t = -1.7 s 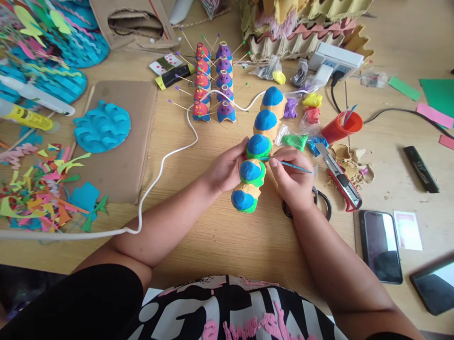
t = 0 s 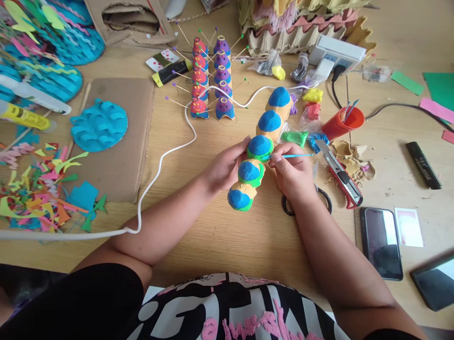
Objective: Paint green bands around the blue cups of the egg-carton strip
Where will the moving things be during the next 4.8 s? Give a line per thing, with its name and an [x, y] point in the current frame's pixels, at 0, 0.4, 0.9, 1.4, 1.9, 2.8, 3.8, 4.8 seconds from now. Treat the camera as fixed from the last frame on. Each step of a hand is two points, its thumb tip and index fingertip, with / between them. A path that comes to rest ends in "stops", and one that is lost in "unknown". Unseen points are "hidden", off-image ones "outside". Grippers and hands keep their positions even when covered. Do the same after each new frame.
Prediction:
left hand: [252, 137]/[269, 143] [250, 137]/[265, 149] [250, 136]/[260, 149] [249, 135]/[257, 150] [247, 133]/[255, 150] [253, 130]/[257, 153] [253, 131]/[256, 153] [253, 130]/[253, 153]

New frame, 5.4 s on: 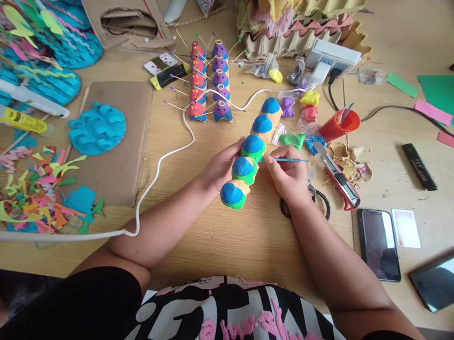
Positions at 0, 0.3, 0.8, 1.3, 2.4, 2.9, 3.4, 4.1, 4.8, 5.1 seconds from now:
left hand: [251, 133]/[249, 156] [250, 135]/[249, 156] [250, 137]/[255, 155] [249, 137]/[260, 154] [250, 136]/[253, 153] [250, 137]/[256, 157] [251, 138]/[256, 156] [251, 138]/[256, 157] [253, 142]/[257, 160] [250, 140]/[257, 158]
right hand: [264, 155]/[271, 163] [269, 156]/[274, 163] [273, 154]/[275, 161] [272, 154]/[275, 161] [272, 154]/[275, 162] [272, 155]/[275, 161] [276, 154]/[278, 162] [277, 153]/[278, 161] [271, 157]/[275, 163] [272, 156]/[275, 162]

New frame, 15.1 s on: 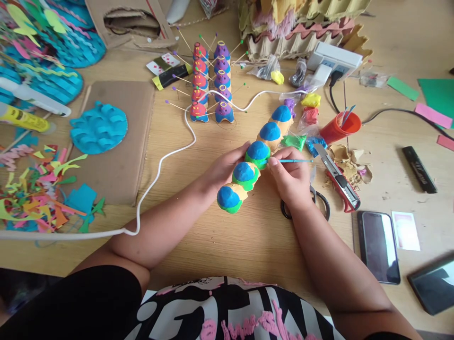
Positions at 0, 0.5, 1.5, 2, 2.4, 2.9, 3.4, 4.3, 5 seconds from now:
blue and green egg-carton strip: [258, 154] [258, 154] [259, 154] [257, 152] [257, 152] [259, 151] [261, 152] [261, 153] [256, 186]
thin blue paintbrush: [289, 161] [285, 164] [291, 163] [288, 165] [296, 156] [303, 152] hidden hidden hidden
right hand: [269, 157]/[273, 163] [266, 160]/[271, 165] [270, 158]/[275, 165] [268, 160]/[271, 166] [286, 148]/[286, 156] [298, 142]/[288, 142] [276, 145]/[271, 156] [272, 150]/[273, 159] [268, 195]/[263, 190]

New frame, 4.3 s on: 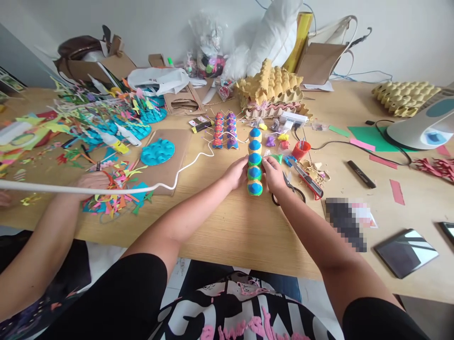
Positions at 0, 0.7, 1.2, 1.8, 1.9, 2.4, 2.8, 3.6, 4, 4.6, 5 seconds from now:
blue and green egg-carton strip: [255, 161] [253, 177] [254, 174] [254, 174] [253, 174] [254, 174] [252, 170] stops
left hand: [249, 154]/[255, 158] [244, 170]/[251, 176] [250, 174]/[252, 178] [247, 174]/[251, 178] [247, 174]/[251, 177] [250, 173]/[253, 176] [247, 168]/[250, 173] [248, 163]/[252, 170] stops
right hand: [260, 156]/[262, 165] [259, 177]/[257, 181] [261, 174]/[259, 179] [260, 176]/[258, 178] [260, 176]/[258, 179] [263, 170]/[255, 176] [259, 167]/[255, 172] stops

